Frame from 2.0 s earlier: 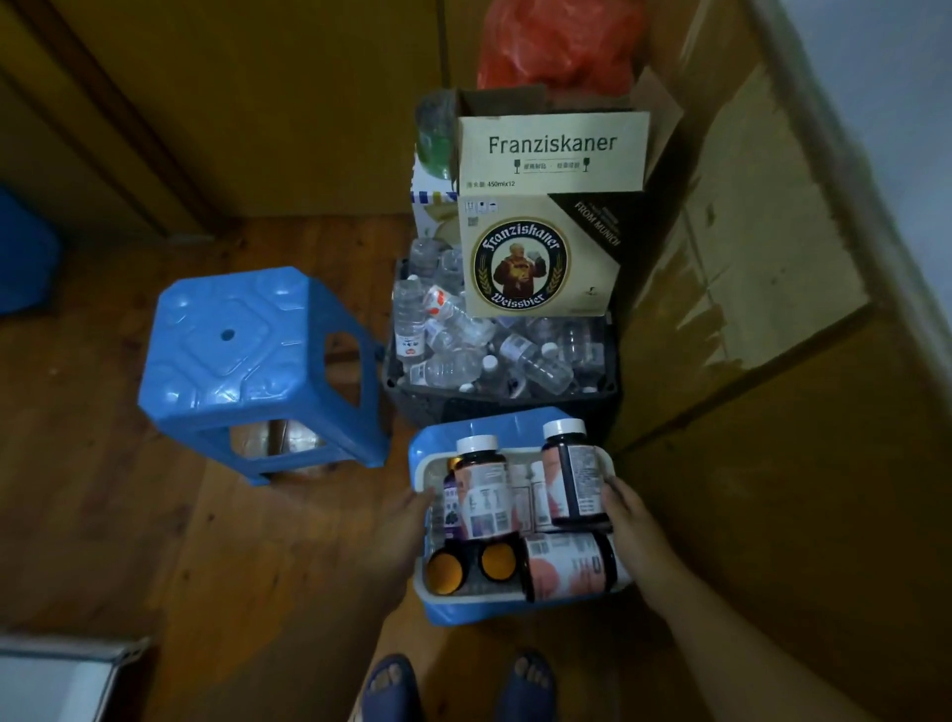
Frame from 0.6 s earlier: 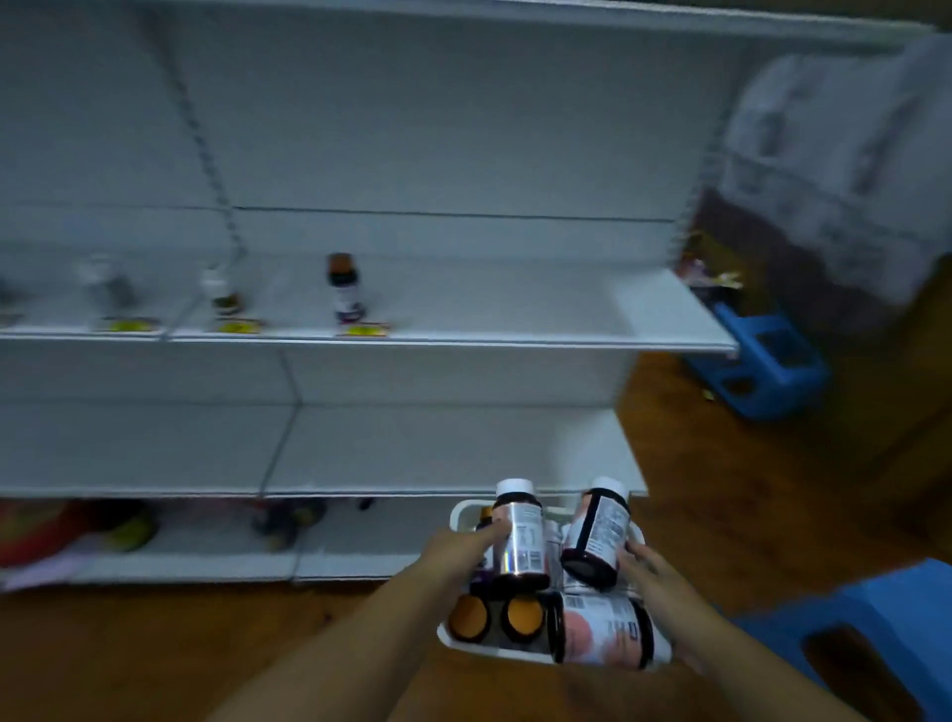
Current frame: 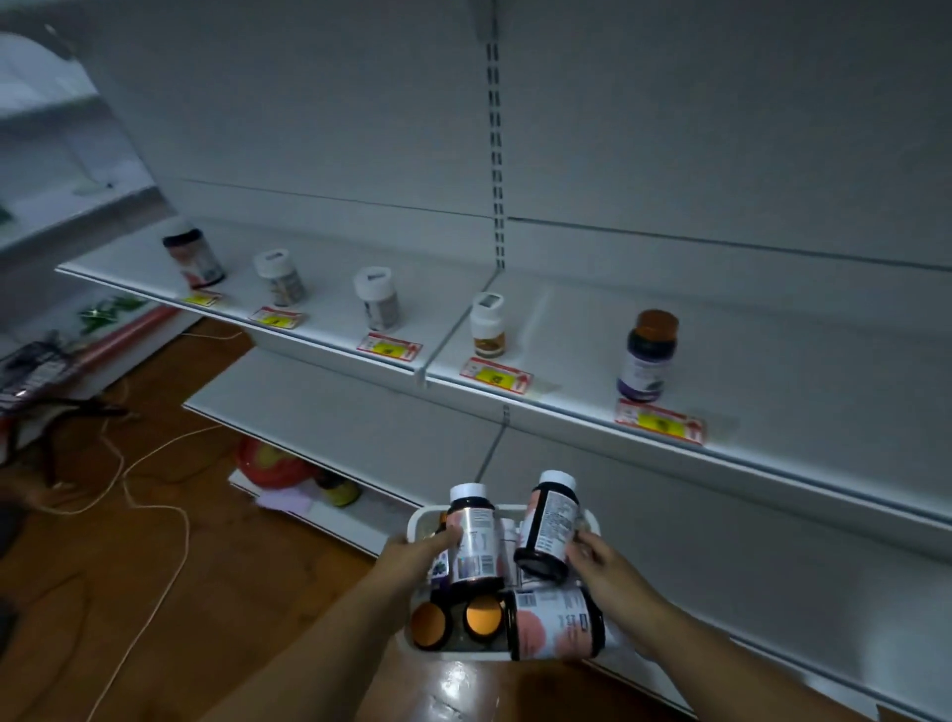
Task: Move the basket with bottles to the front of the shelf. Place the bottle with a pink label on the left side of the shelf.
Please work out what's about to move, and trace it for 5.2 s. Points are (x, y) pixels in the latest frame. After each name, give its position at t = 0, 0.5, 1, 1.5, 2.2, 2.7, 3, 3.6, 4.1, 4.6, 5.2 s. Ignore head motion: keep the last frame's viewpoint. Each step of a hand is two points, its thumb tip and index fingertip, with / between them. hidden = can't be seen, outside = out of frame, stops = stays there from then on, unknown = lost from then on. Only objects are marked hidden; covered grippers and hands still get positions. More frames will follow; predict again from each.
white plastic basket: (503, 582) (440, 522) (448, 501) (450, 488) stops
dark bottle with pink label: (473, 540) (401, 460) (421, 449) (422, 443) (280, 441) (151, 320) (78, 178) (194, 212) (215, 227) stops
dark bottle with pink label: (547, 525) (457, 472) (464, 462) (473, 466) (335, 450) (216, 326) (206, 259) (227, 262) (225, 262) stops
left hand: (459, 530)/(441, 538) (392, 455)/(386, 458) (414, 433)/(408, 438) (432, 447)/(424, 440) (287, 439)/(304, 433) (157, 327)/(159, 299) (91, 189)/(68, 155) (200, 219)/(206, 212) (204, 209)/(227, 219) (181, 191)/(208, 198) (236, 204)/(249, 186)
right hand: (558, 534)/(556, 529) (454, 473)/(465, 478) (459, 459)/(469, 462) (454, 441)/(484, 453) (319, 454)/(325, 445) (187, 326)/(204, 305) (175, 261)/(198, 239) (196, 261)/(219, 243) (181, 257)/(226, 243) (163, 246)/(227, 230) (199, 286)/(210, 237)

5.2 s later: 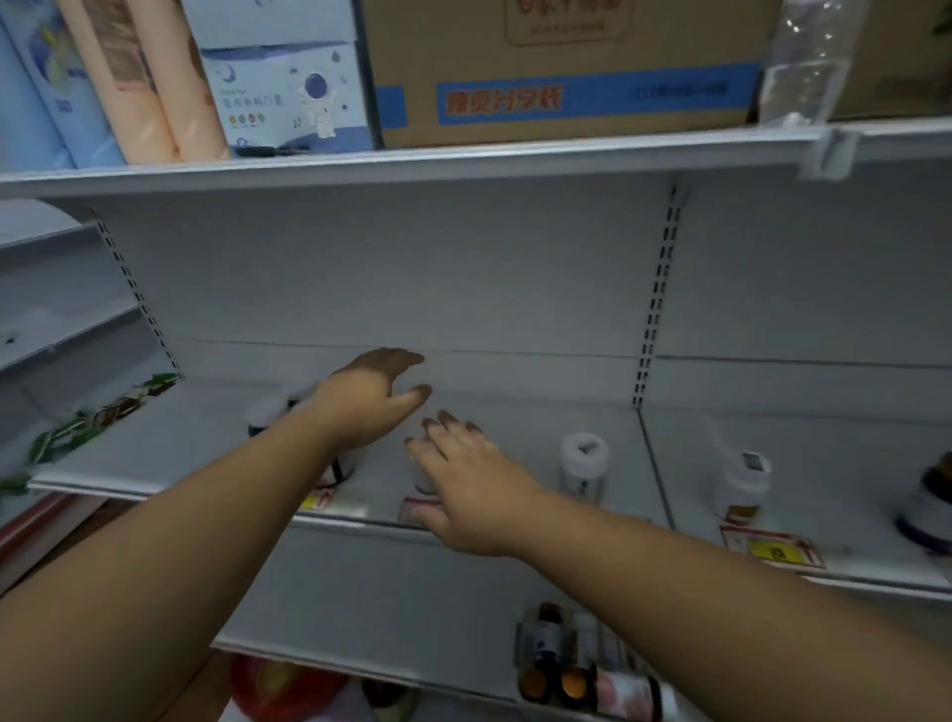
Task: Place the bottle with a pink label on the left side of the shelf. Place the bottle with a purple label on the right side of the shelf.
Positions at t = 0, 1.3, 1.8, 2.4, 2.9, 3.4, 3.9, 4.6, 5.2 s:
dark bottle with pink label: (631, 695) (626, 702) (631, 695) (507, 567) (377, 370) (360, 414) (350, 416) stops
purple-label bottle with orange cap: (547, 633) (550, 633) (560, 671) (439, 563) (214, 391) (226, 389) (441, 351) outside outside
left hand: (428, 385)/(422, 359) (567, 652)/(536, 634) (570, 703)/(559, 688) (460, 566)/(454, 537) (234, 401)/(248, 375) (229, 397)/(250, 374) (477, 373)/(444, 335) outside/(924, 394) (896, 516)/(862, 450)
right hand: (415, 507)/(409, 434) (638, 720)/(633, 671) (637, 703)/(643, 645) (518, 542)/(506, 492) (352, 363)/(377, 321) (349, 405)/(348, 379) (451, 302)/(467, 297) outside outside

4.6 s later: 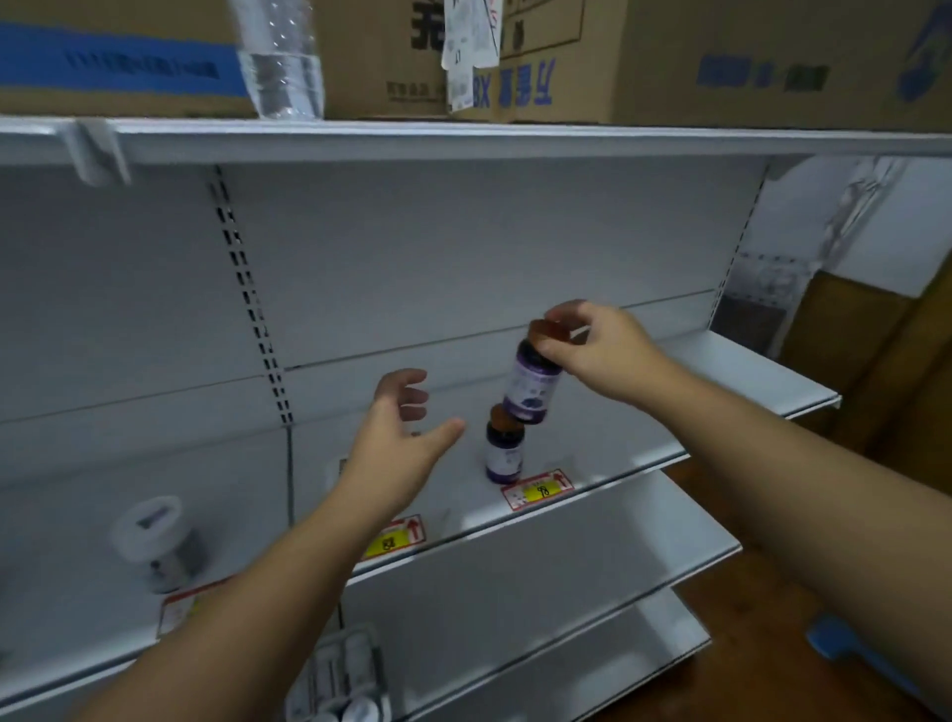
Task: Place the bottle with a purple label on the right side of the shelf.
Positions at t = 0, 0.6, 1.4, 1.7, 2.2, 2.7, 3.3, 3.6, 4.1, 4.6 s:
purple-label bottle with orange cap: (535, 372) (542, 434) stops
purple-label bottle with orange cap: outside outside outside outside outside outside (485, 507) (514, 405) (481, 372) (496, 397)
purple-label bottle with orange cap: outside outside outside outside outside outside (561, 515) (606, 400) (538, 358) (519, 391)
left hand: (461, 418)/(428, 375) (442, 483)/(423, 427) outside outside outside outside/(272, 697) (500, 460)/(468, 454) (534, 342)/(485, 356) (489, 333)/(476, 337) (503, 384)/(511, 397)
right hand: (537, 341)/(546, 319) (540, 419)/(540, 392) outside/(324, 686) outside/(312, 711) outside outside/(311, 674) (550, 471)/(542, 423) (601, 356)/(617, 358) (525, 325)/(557, 330) (519, 370)/(506, 386)

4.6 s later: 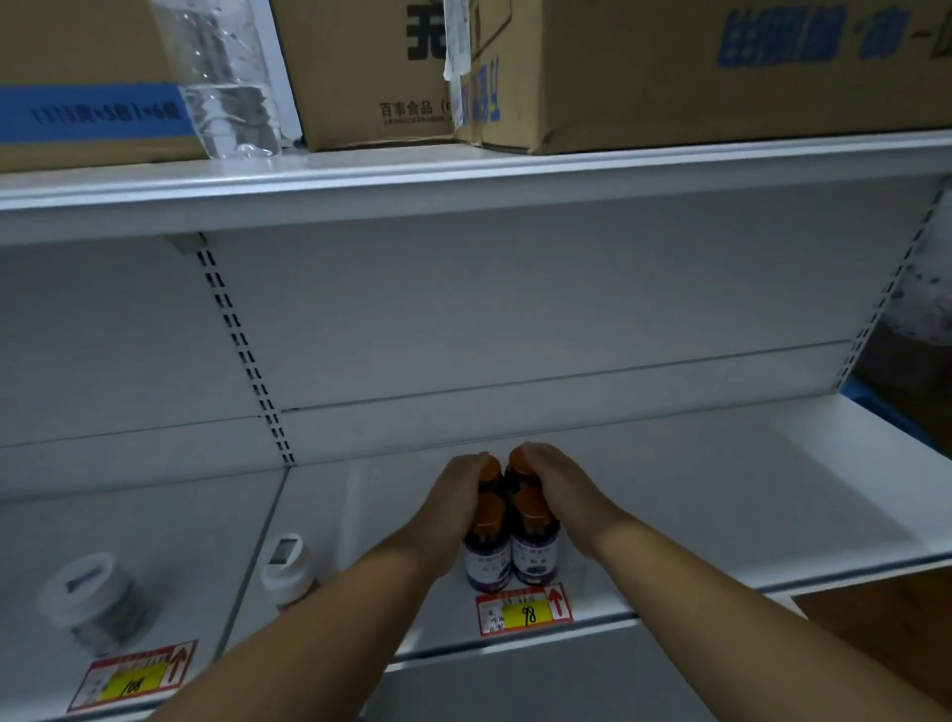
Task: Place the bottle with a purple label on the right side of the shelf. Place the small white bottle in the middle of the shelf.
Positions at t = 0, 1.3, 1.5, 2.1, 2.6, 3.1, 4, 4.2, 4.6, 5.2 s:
small white bottle with orange-green label: outside outside outside outside outside (141, 698) (296, 501) (308, 508) (311, 517) (311, 517)
small white bottle with orange-green label: outside outside outside outside outside (253, 711) (349, 561) stops
left hand: (492, 463)/(496, 484) outside outside outside outside outside/(161, 689) (311, 497)/(298, 487) (324, 505)/(315, 502) (154, 600)/(133, 642) outside
right hand: (521, 444)/(506, 460) outside outside outside/(296, 715) outside outside/(252, 704) (319, 593)/(335, 565) (314, 582)/(324, 557) outside outside

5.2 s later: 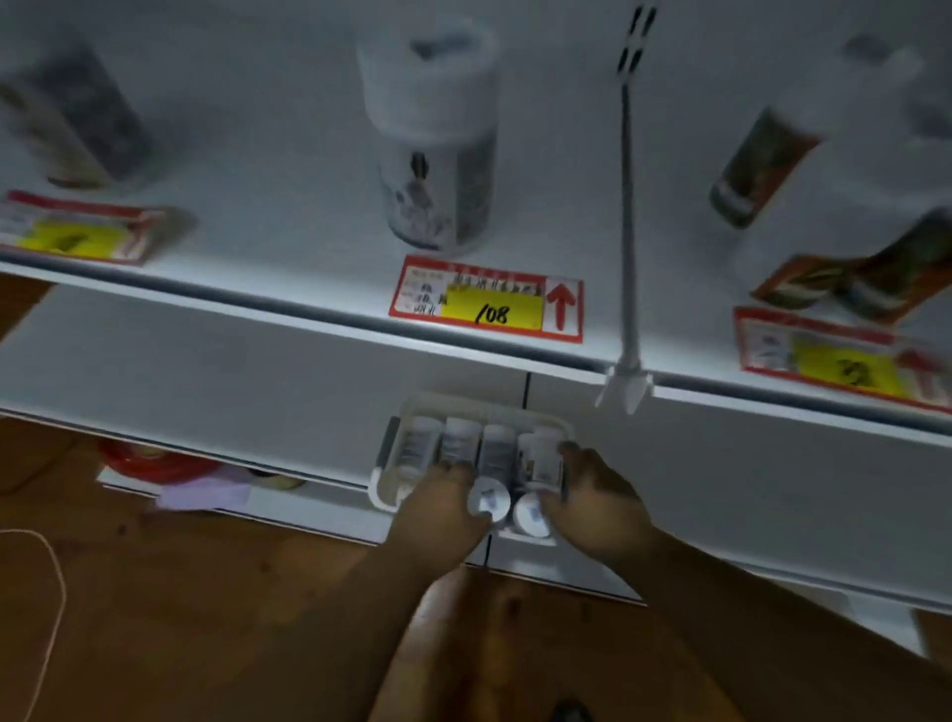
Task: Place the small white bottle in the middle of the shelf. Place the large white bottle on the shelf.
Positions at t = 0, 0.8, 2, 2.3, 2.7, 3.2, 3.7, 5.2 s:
small white bottle with orange-green label: (544, 462) (539, 525) (873, 144) hidden hidden hidden hidden hidden
large white bottle with grey flower label: (488, 500) (459, 499) outside outside outside outside outside (543, 148)
left hand: (488, 511)/(479, 474) (489, 530)/(474, 463) unknown
right hand: (539, 486)/(554, 448) (531, 582)/(542, 505) (915, 92)/(892, 92) unknown

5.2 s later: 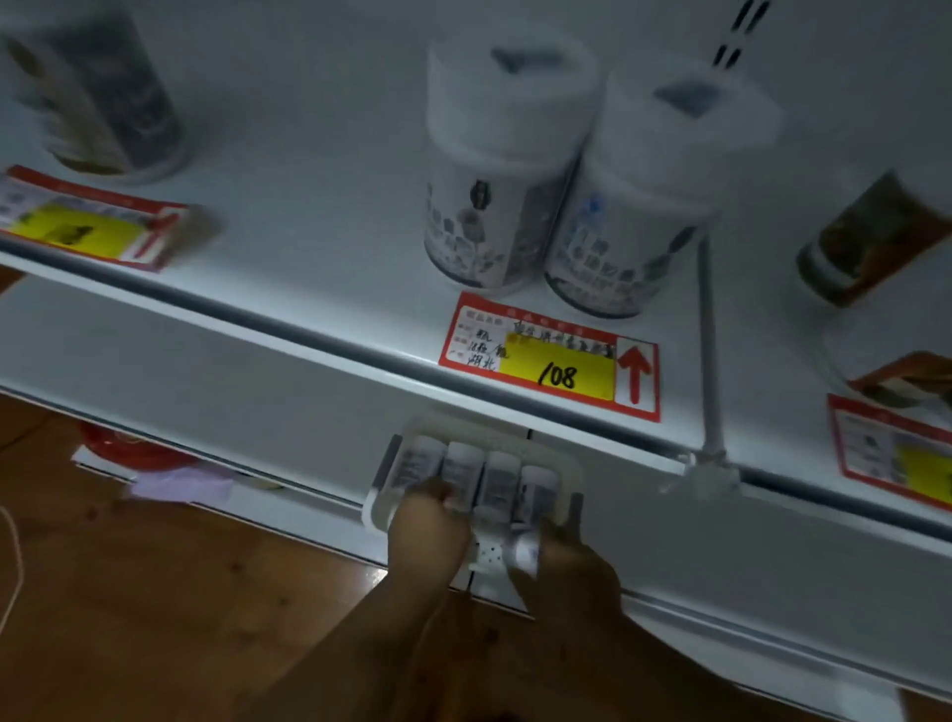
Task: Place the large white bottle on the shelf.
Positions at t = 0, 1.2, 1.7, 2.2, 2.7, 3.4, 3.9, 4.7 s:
large white bottle with gold label: (525, 552) (552, 604) (414, 568) (118, 342) (63, 193) (274, 119) (265, 139) (265, 139)
large white bottle with gold label: (460, 473) (484, 498) (19, 520) outside hidden outside outside hidden
left hand: (449, 510)/(457, 499) (494, 555)/(478, 439) unknown
right hand: (503, 589)/(520, 556) (564, 611)/(565, 564) (309, 611)/(364, 448) unknown

